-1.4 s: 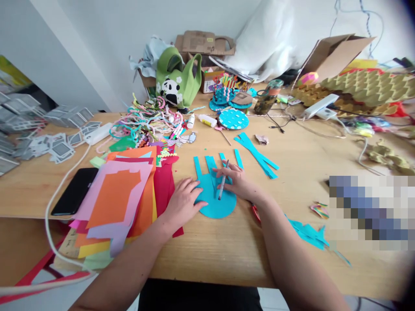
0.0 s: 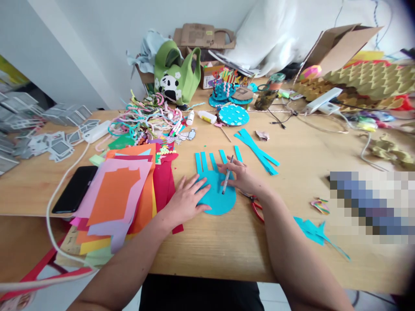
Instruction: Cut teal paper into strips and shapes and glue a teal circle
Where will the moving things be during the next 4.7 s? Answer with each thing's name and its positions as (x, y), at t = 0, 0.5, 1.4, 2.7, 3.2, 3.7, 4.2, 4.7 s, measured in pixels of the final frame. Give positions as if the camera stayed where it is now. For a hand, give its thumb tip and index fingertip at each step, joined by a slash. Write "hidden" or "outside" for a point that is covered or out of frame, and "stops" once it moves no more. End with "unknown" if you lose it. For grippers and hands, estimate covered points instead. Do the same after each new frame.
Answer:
grey pen: (228, 175) (222, 176) (217, 177) (233, 169) (233, 166) (233, 171) (230, 170) (227, 172)
teal paper circle: (217, 194) (212, 189) stops
teal paper strip: (224, 162) (224, 161) (222, 160) (222, 160) (222, 160) (222, 160) (219, 161) (215, 162)
right hand: (223, 181)/(220, 173) (219, 180)/(216, 173) (213, 181)/(211, 174) (228, 172)/(227, 169) (229, 170)/(229, 166) (225, 171)/(232, 172) (223, 169)/(229, 168) (220, 173)/(225, 173)

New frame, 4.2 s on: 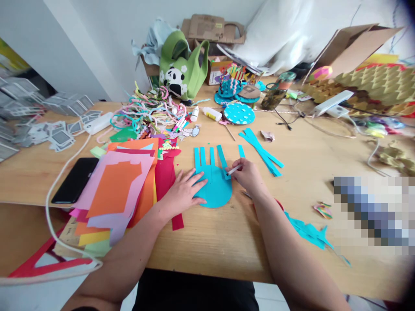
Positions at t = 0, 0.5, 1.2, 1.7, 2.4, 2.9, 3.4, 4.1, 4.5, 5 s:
grey pen: (234, 169) (230, 171) (225, 173) (228, 173) (230, 171) (222, 178) (213, 184) (209, 186) (217, 182) (215, 183)
left hand: (206, 203)/(208, 182) (206, 203)/(208, 182) (205, 202)/(208, 182) (205, 203)/(208, 182) (204, 202)/(208, 181) (205, 203)/(207, 179) (198, 193)/(196, 177) (197, 193)/(197, 177) stops
right hand: (227, 168)/(233, 167) (223, 172)/(228, 172) (220, 178)/(222, 173) (221, 178)/(224, 174) (222, 172)/(226, 171) (217, 177)/(217, 178) (213, 184)/(206, 184) (208, 186)/(203, 188) (219, 181)/(211, 181) (217, 182)/(209, 183)

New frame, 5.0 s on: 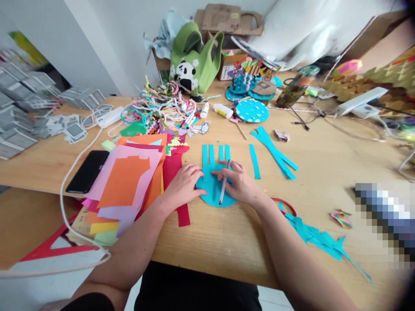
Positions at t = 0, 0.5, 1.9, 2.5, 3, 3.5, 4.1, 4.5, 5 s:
grey pen: (224, 182) (235, 178) (230, 176) (239, 174) (239, 176) (246, 170) (242, 172) (241, 174) (239, 175)
left hand: (205, 193)/(205, 178) (208, 195)/(208, 181) (212, 198)/(216, 180) (212, 198)/(215, 180) unknown
right hand: (227, 182)/(218, 182) (236, 176)/(230, 178) (222, 179)/(221, 170) (231, 178)/(227, 169) (231, 179)/(227, 169) (238, 172)/(234, 163) (234, 174)/(230, 166) (232, 176)/(229, 165) (231, 179)/(227, 167)

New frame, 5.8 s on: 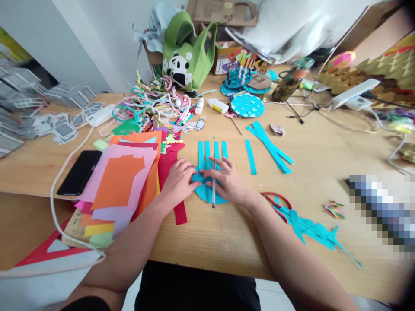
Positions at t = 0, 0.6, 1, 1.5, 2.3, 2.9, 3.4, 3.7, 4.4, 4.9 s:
grey pen: (214, 183) (213, 182) (229, 171) (257, 159) (239, 180) (231, 185) (238, 181) (244, 180) stops
left hand: (199, 182)/(198, 175) (199, 183)/(198, 175) (202, 181)/(198, 177) (213, 204)/(212, 198) (219, 210)/(222, 195) stops
right hand: (208, 182)/(201, 176) (207, 183)/(202, 177) (226, 168)/(218, 166) (253, 151)/(249, 151) (234, 178)/(229, 178) (228, 182)/(218, 177) (233, 177)/(226, 175) (241, 174)/(236, 176) (237, 176)/(231, 179) (237, 176)/(231, 174)

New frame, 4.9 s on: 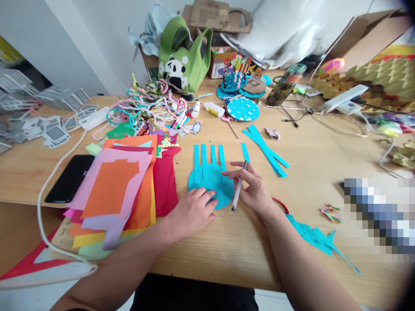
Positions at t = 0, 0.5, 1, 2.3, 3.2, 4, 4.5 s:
grey pen: (239, 185) (243, 184) (242, 184) (243, 183) (255, 175) (220, 183) (218, 184)
left hand: (216, 218)/(218, 203) (212, 196)/(200, 197) (212, 198)/(199, 197) (212, 198)/(204, 182) (218, 209)/(211, 202) (204, 207)/(203, 205) (202, 207)/(204, 205)
right hand: (234, 181)/(227, 180) (238, 179)/(232, 178) (238, 180)/(233, 180) (239, 180)/(233, 178) (242, 168)/(227, 171) (203, 181)/(208, 185) (203, 182)/(206, 186)

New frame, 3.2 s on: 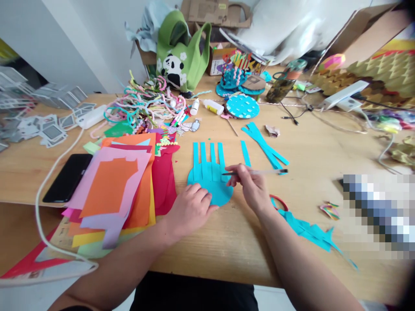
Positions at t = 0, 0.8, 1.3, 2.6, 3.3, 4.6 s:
grey pen: (254, 173) (219, 181) (217, 182) (217, 182) (220, 181) (229, 180)
left hand: (217, 207)/(211, 200) (204, 205)/(203, 203) (201, 205)/(203, 203) (199, 205)/(203, 201) (199, 206)/(203, 200) (212, 211)/(209, 200)
right hand: (241, 166)/(226, 169) (202, 180)/(208, 183) (202, 181)/(205, 184) (202, 181)/(205, 185) (204, 179)/(208, 184) (214, 179)/(218, 183)

